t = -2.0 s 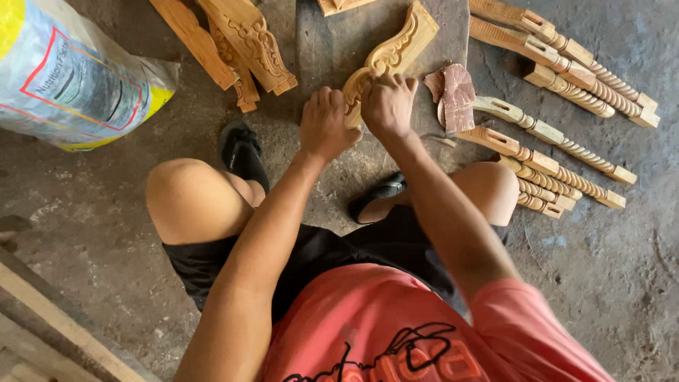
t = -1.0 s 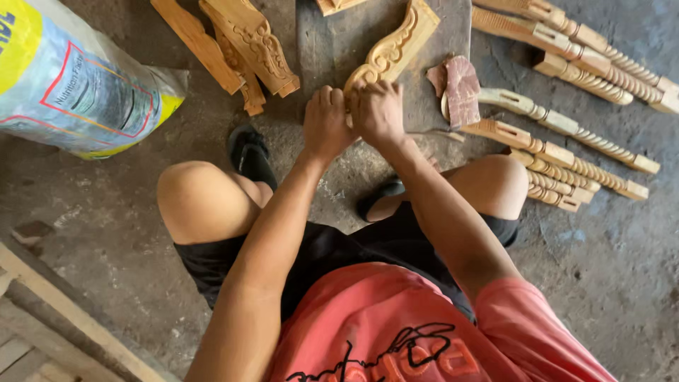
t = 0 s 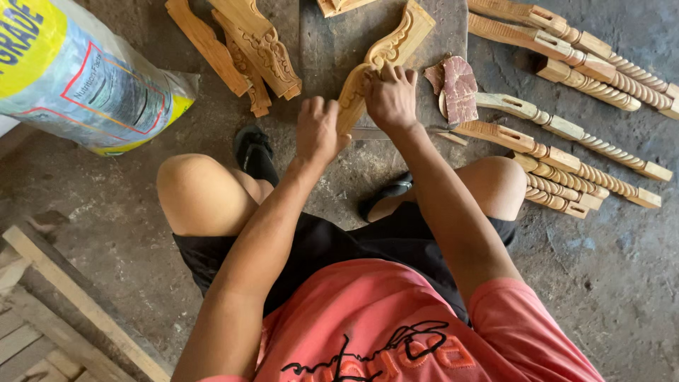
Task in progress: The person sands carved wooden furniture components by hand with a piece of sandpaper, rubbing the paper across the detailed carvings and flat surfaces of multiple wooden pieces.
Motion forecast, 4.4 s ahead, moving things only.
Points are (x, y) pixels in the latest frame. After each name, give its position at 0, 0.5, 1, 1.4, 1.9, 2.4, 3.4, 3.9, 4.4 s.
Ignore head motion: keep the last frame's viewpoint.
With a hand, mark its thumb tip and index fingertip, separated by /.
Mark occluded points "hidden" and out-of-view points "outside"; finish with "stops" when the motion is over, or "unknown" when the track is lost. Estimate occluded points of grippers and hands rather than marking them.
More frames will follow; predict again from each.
carved wooden panel with scroll pattern: (373, 64) (388, 58) (376, 57) (384, 59) (380, 55) (382, 55) (379, 60) (378, 49) (379, 51)
left hand: (345, 133)/(335, 106) (361, 131)/(327, 103) (348, 122)/(327, 101) (346, 125)/(329, 101) (346, 122)/(325, 100) (340, 113)/(326, 102) (349, 128)/(328, 105) stops
right hand: (368, 73)/(372, 70) (358, 81)/(363, 93) (360, 76)/(373, 91) (359, 79)/(370, 94) (345, 81)/(347, 83) (332, 109)/(335, 102) (365, 73)/(375, 92) (346, 71)/(354, 79) (353, 73)/(368, 85)

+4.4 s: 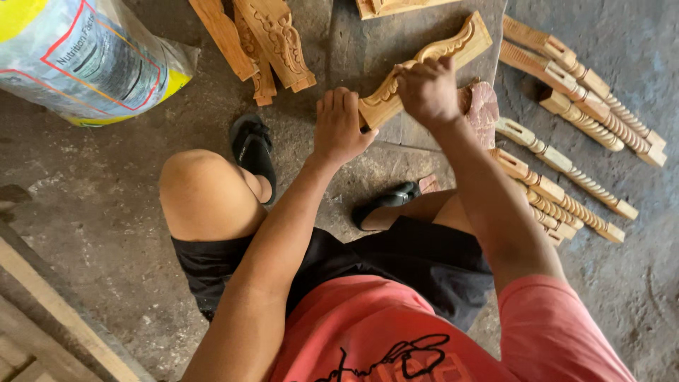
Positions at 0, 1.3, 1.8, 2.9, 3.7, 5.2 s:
carved wooden panel with scroll pattern: (422, 58) (423, 71) (413, 70) (413, 63) (395, 78) (397, 75)
small folded piece of sandpaper: hidden hidden hidden (421, 103) hidden (405, 81)
left hand: (374, 129)/(356, 103) (363, 129)/(354, 103) (368, 127)/(352, 99) (365, 121)/(350, 96) (369, 118)/(354, 99) (369, 115)/(352, 87)
right hand: (389, 75)/(400, 91) (398, 86)/(400, 92) (408, 75)/(407, 82) (411, 109)/(410, 118) (419, 59)/(419, 79) (265, 79)/(282, 80)

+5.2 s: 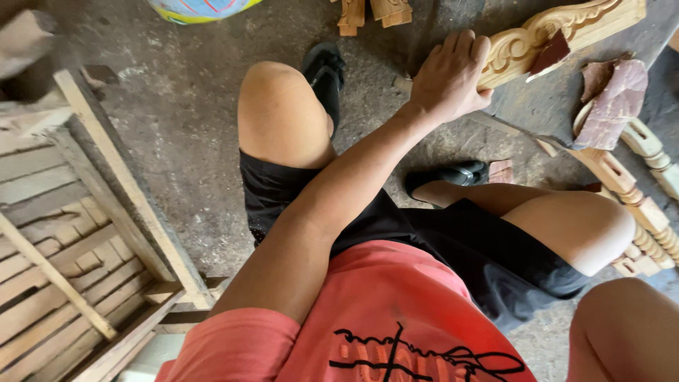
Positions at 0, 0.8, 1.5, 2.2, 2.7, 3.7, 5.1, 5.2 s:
carved wooden panel with scroll pattern: (533, 45) (525, 43) (511, 44) (518, 44) (536, 31) (519, 44) (485, 67) (494, 51)
small folded piece of sandpaper: (550, 54) (550, 54) (537, 46) hidden hidden (544, 112) hidden hidden
left hand: (480, 87)/(474, 50) (476, 85)/(469, 51) (479, 83)/(470, 51) (478, 79)/(478, 50) (477, 79)/(471, 55) (458, 94)/(459, 60) (438, 154)/(441, 83) (438, 145)/(445, 77)
right hand: (387, 21)/(401, 26) (419, 49)/(437, 45) (525, 46)/(551, 43) (563, 14)/(557, 39) outside (538, 108)/(542, 99) (516, 32)/(517, 52) (482, 54)/(483, 71)

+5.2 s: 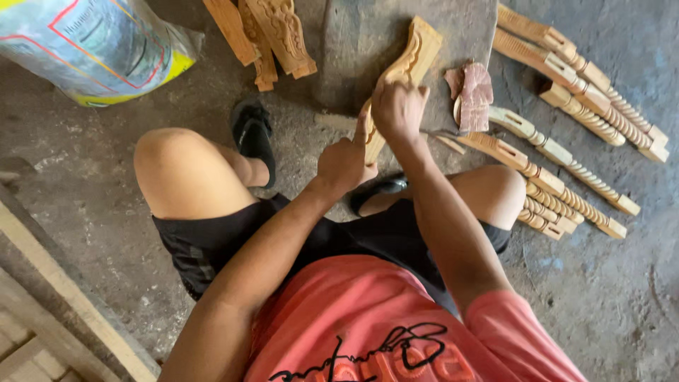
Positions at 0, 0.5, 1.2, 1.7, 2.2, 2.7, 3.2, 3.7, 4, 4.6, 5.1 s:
carved wooden panel with scroll pattern: (393, 79) (391, 88) (389, 98) (390, 94) (384, 94) (384, 99) (386, 101) (395, 91) (376, 117) (379, 113) (382, 113)
left hand: (372, 162)/(360, 106) (374, 157)/(358, 106) (374, 160)/(361, 108) (371, 163)/(358, 113) (366, 162)/(354, 109) (359, 163)/(350, 112) (353, 170)/(348, 119) (357, 166)/(350, 115) (354, 167)/(351, 117) stops
right hand: (385, 82)/(391, 95) (405, 93)/(410, 87) (401, 49)/(406, 58) (420, 36)/(423, 41) (417, 52)/(416, 58) (397, 61)/(399, 62) (392, 80)/(394, 81) (371, 93)/(377, 95) (385, 89)/(384, 91) (392, 88)/(399, 89) (392, 84)/(391, 90)

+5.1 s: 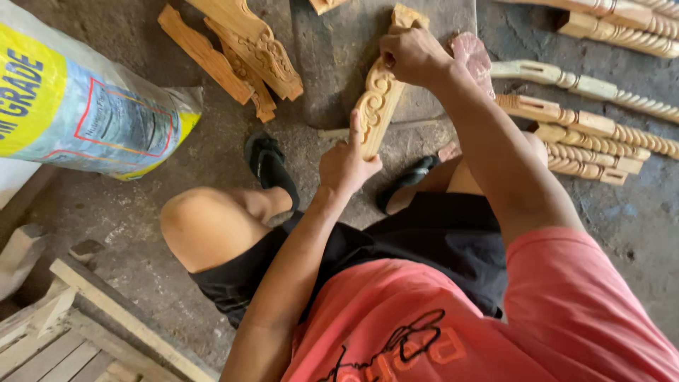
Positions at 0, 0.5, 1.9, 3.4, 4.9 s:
carved wooden panel with scroll pattern: (384, 89) (382, 85) (398, 49) (388, 70) (374, 49)
left hand: (374, 155)/(351, 107) (374, 155)/(351, 105) (389, 124)/(393, 88) (385, 57)/(382, 55) (380, 81)/(353, 78)
right hand: (387, 55)/(388, 61) (387, 59)/(383, 65) (393, 98)/(395, 98) (370, 90)/(408, 57) (476, 42)/(469, 48)

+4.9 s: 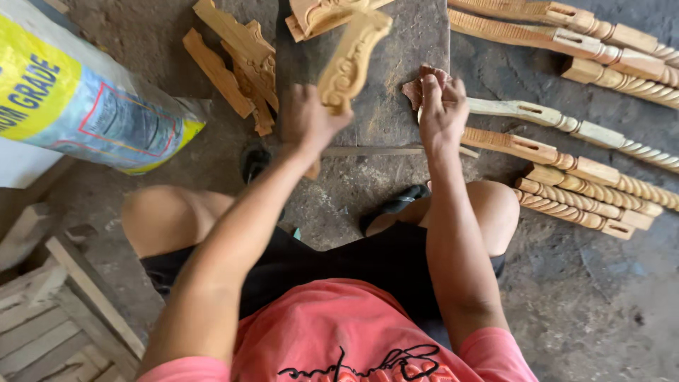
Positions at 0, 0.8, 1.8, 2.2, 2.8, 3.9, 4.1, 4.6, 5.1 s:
carved wooden panel with scroll pattern: (342, 76) (361, 90) (360, 84) (364, 88) (364, 95) (365, 86) (369, 89) (373, 90) (358, 87)
left hand: (346, 105)/(322, 101) (349, 141)/(336, 133) (349, 137)/(333, 124) (350, 136)/(336, 128) (351, 139)/(335, 126) (352, 135)/(332, 122) (354, 136)/(337, 124) (350, 137)/(336, 122) (359, 125)/(330, 93)
right hand: (430, 77)/(428, 83) (390, 78)/(398, 78) (379, 81)/(391, 85) (380, 77)/(387, 76) (401, 61)/(408, 69) (376, 82)/(381, 85) (360, 98)/(357, 101) (368, 99)/(365, 104) (404, 75)/(420, 86)

